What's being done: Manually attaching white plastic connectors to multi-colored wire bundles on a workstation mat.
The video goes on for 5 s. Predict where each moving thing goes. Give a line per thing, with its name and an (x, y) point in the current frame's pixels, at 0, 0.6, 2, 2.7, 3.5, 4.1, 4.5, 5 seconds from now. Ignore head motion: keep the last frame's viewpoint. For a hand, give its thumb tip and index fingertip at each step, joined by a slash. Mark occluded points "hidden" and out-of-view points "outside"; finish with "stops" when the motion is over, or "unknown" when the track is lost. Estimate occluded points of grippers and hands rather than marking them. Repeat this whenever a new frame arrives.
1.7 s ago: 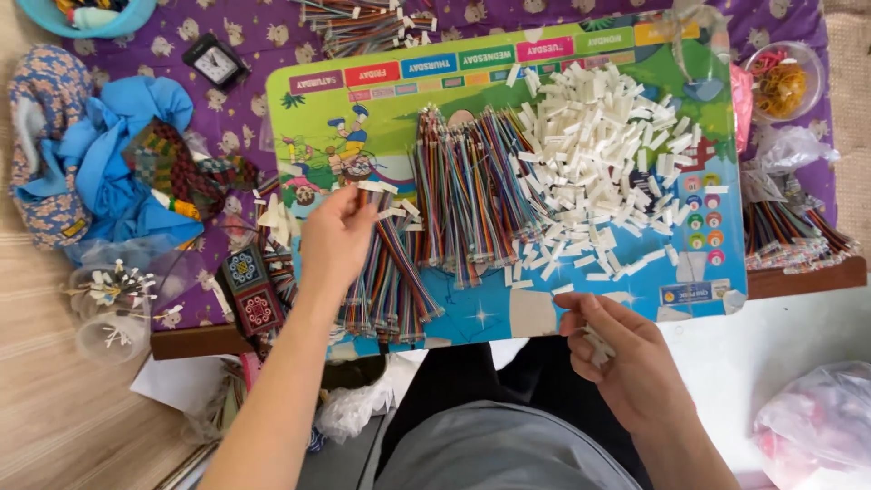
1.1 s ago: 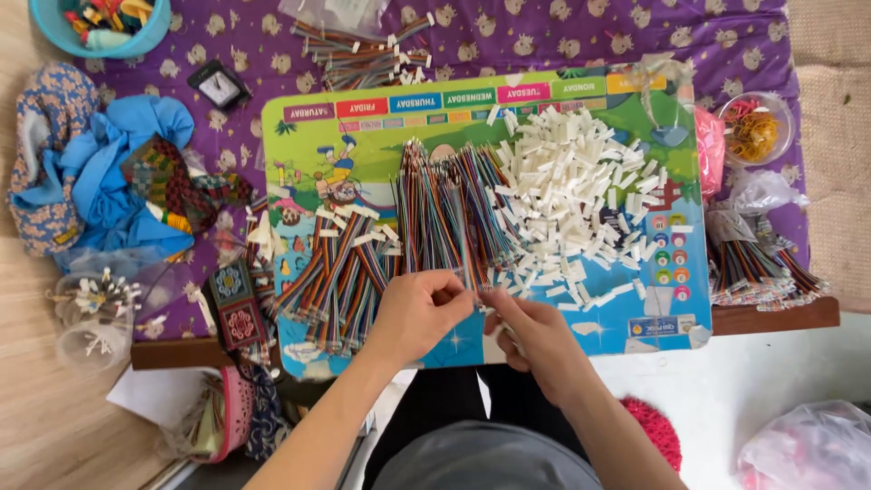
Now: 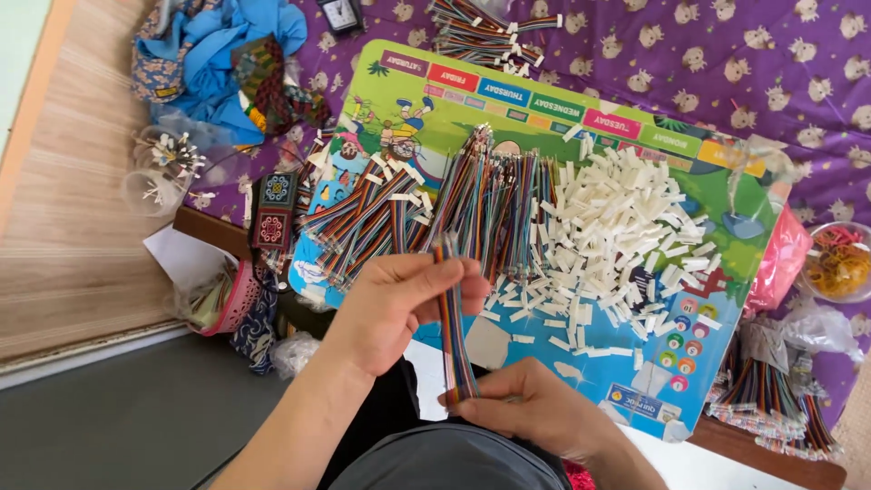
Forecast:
multi-colored wire bundle: (453, 324) (428, 405) (414, 358) (402, 371) (399, 374) (378, 378) stops
handful of white plastic connectors: hidden hidden hidden (496, 329) (507, 357) hidden hidden hidden
white plastic connector: hidden hidden hidden hidden (460, 354) (463, 372) (460, 375) (456, 371)
left hand: (455, 271)/(475, 269) (487, 368)/(489, 379) (464, 330)/(468, 350) (456, 357)/(462, 371) (443, 386)/(443, 401) (433, 384)/(423, 400) (430, 388)/(417, 404) (432, 384)/(418, 395)
right hand: (459, 407)/(442, 412) (504, 322)/(538, 370) (473, 306)/(465, 330) (480, 332)/(478, 312) (474, 365)/(476, 352) (480, 375)/(471, 360) (476, 378)/(466, 364) (469, 377)/(461, 361)

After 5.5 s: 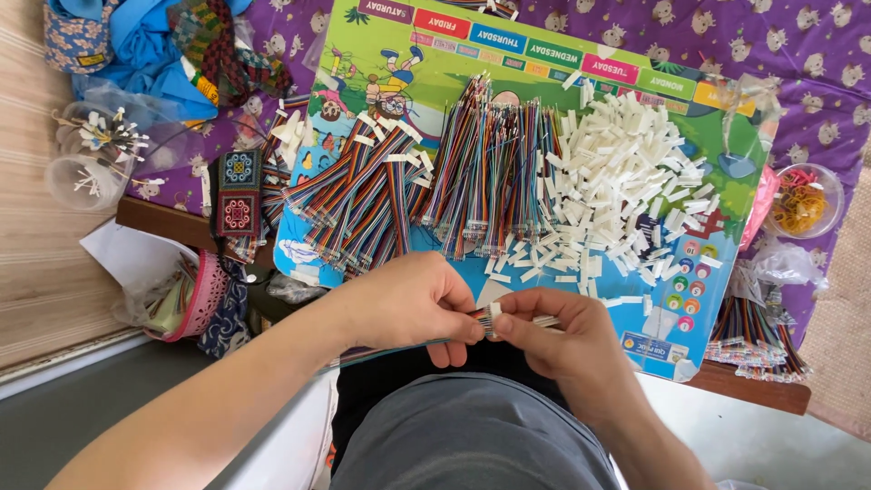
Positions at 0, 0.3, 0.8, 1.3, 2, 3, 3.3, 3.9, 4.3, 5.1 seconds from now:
multi-colored wire bundle: (415, 340) (415, 333) (424, 316) (400, 233) (403, 225) stops
multi-colored wire bundle: hidden hidden hidden hidden (521, 200) (581, 218) (543, 227) (520, 256) (495, 314) (485, 347)
handful of white plastic connectors: (544, 321) (539, 326) (537, 309) hidden hidden hidden hidden (580, 350) hidden hidden
white plastic connector: (494, 318) (488, 318) (492, 300) (422, 192) (422, 178) stops
left hand: (481, 336)/(463, 352) (479, 332)/(466, 353) (474, 310)/(450, 334) (419, 209)/(425, 227) (529, 260)/(536, 267) (522, 258)/(538, 241) (550, 297)/(572, 293) (534, 258)/(547, 271) (535, 260)/(543, 275) (538, 299)/(549, 304)
right hand: (499, 320)/(493, 315) (490, 323)/(485, 318) (494, 305)/(487, 297) (479, 246)/(481, 258) (528, 261)/(524, 272) (582, 313)/(585, 314) (547, 308)/(554, 333) (528, 340)/(539, 364) (553, 328)/(531, 313) (547, 262)/(525, 272)

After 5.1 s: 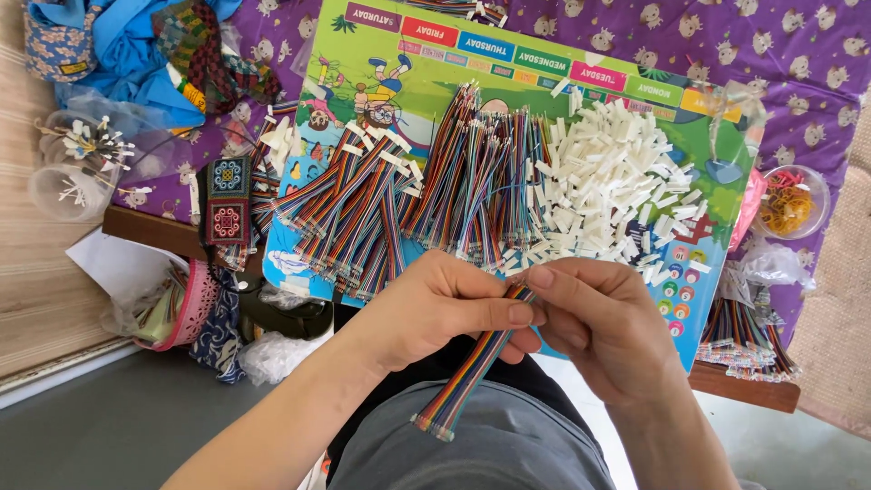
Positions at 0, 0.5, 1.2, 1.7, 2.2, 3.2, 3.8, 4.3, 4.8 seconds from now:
multi-colored wire bundle: (475, 363) (472, 354) (464, 345) (466, 324) (465, 320) (455, 348) (421, 339) stops
handful of white plastic connectors: hidden hidden (563, 314) (561, 316) (559, 317) hidden (549, 354) (554, 352) (544, 338)
left hand: (527, 316)/(538, 319) (528, 312)/(528, 326) (518, 306)/(519, 321) (514, 286)/(522, 301) (508, 288)/(517, 294) (506, 335)/(510, 350) (488, 334)/(477, 355) stops
right hand: (536, 276)/(515, 287) (533, 260)/(570, 319) (546, 253)/(567, 343) (542, 249)/(563, 335) (541, 258)/(561, 337) (508, 303)/(495, 293) (514, 335)/(501, 319) (513, 326)/(497, 312) (512, 324)/(499, 312)

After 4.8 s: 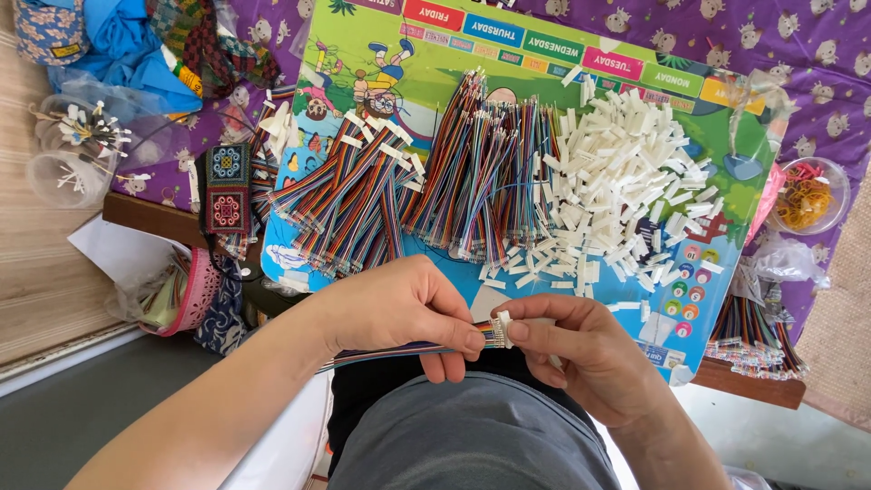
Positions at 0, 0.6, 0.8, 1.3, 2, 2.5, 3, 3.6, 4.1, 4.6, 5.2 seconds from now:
multi-colored wire bundle: (415, 348) (411, 349) (411, 350) (410, 348) (418, 328) (351, 226) stops
multi-colored wire bundle: hidden hidden hidden hidden hidden hidden (509, 245) (578, 272) (575, 273) (529, 280) (492, 364)
handful of white plastic connectors: (547, 345) (536, 328) (539, 329) (533, 331) (534, 316) hidden hidden hidden hidden hidden hidden
white plastic connector: (504, 328) (495, 333) (497, 331) (490, 322) (493, 308) (379, 173) (394, 180) stops
left hand: (483, 345)/(472, 364) (480, 350)/(464, 367) (482, 348)/(465, 363) (480, 341)/(468, 357) (484, 319)/(460, 347) (385, 202)/(373, 161) (499, 250)/(482, 288) (509, 273)/(530, 278) (564, 334)/(589, 319) (551, 332)/(561, 333) (552, 325)/(556, 335)
right hand: (513, 331)/(500, 317) (508, 339)/(494, 323) (502, 338)/(495, 325) (492, 328)/(489, 324) (496, 314)/(495, 308) (453, 258)/(475, 249) (539, 299)/(551, 322) (597, 353)/(598, 367) (575, 350)/(586, 390) (520, 360)/(511, 382) (594, 305)/(569, 336)

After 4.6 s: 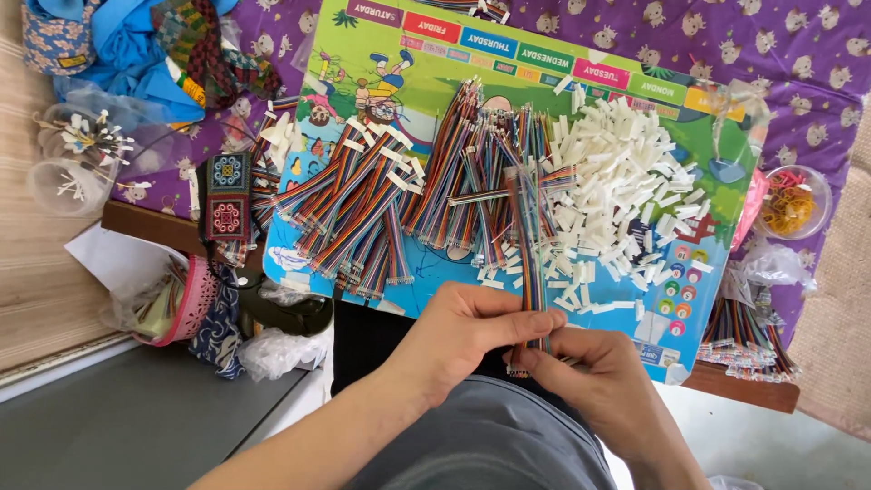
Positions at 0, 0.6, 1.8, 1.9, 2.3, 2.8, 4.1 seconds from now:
multi-colored wire bundle: (528, 272) (495, 351) (473, 355) (475, 357) (468, 356) (458, 311) (432, 321)
left hand: (551, 319)/(560, 321) (552, 308)/(556, 319) (525, 313)/(536, 319) (527, 312)/(536, 327) (527, 310)/(530, 332) (504, 279)/(508, 295) (498, 316)/(487, 333)
right hand: (521, 352)/(513, 374) (591, 293)/(568, 325) (540, 272)/(547, 318) (536, 273)/(559, 323) (527, 283)/(511, 282) (537, 255)/(511, 241) (524, 310)/(511, 296)

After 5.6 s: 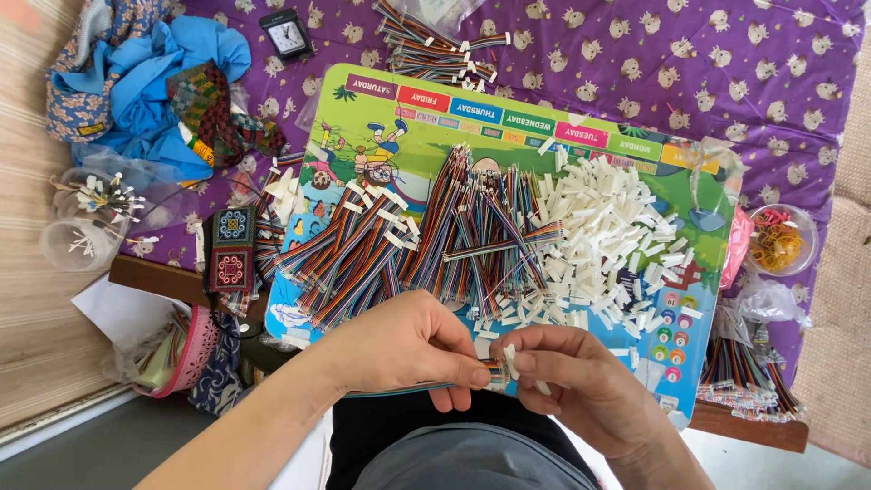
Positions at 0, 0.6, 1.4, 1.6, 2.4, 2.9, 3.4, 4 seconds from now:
multi-colored wire bundle: (422, 384) (425, 380) (422, 377) (420, 378) (418, 373) (425, 366) (342, 260) (353, 276)
multi-colored wire bundle: (504, 246) (504, 246) (504, 246) (504, 246) (504, 246) (504, 246) (504, 246) (539, 302)
white plastic connector: (510, 361) (513, 354) (508, 366) (505, 356) (490, 356) (489, 342) (365, 198) hidden
left hand: (490, 381)/(473, 397) (494, 372)/(483, 391) (486, 375)/(470, 393) (490, 373)/(469, 390) (481, 364)/(457, 396) (483, 353)/(447, 367) (386, 231)/(373, 205) (526, 283)/(537, 251)
right hand: (516, 365)/(501, 354) (521, 359)/(513, 348) (516, 370)/(507, 362) (510, 360)/(508, 354) (492, 363)/(487, 356) (495, 344)/(489, 339) (566, 234)/(569, 223) (581, 350)/(577, 381)

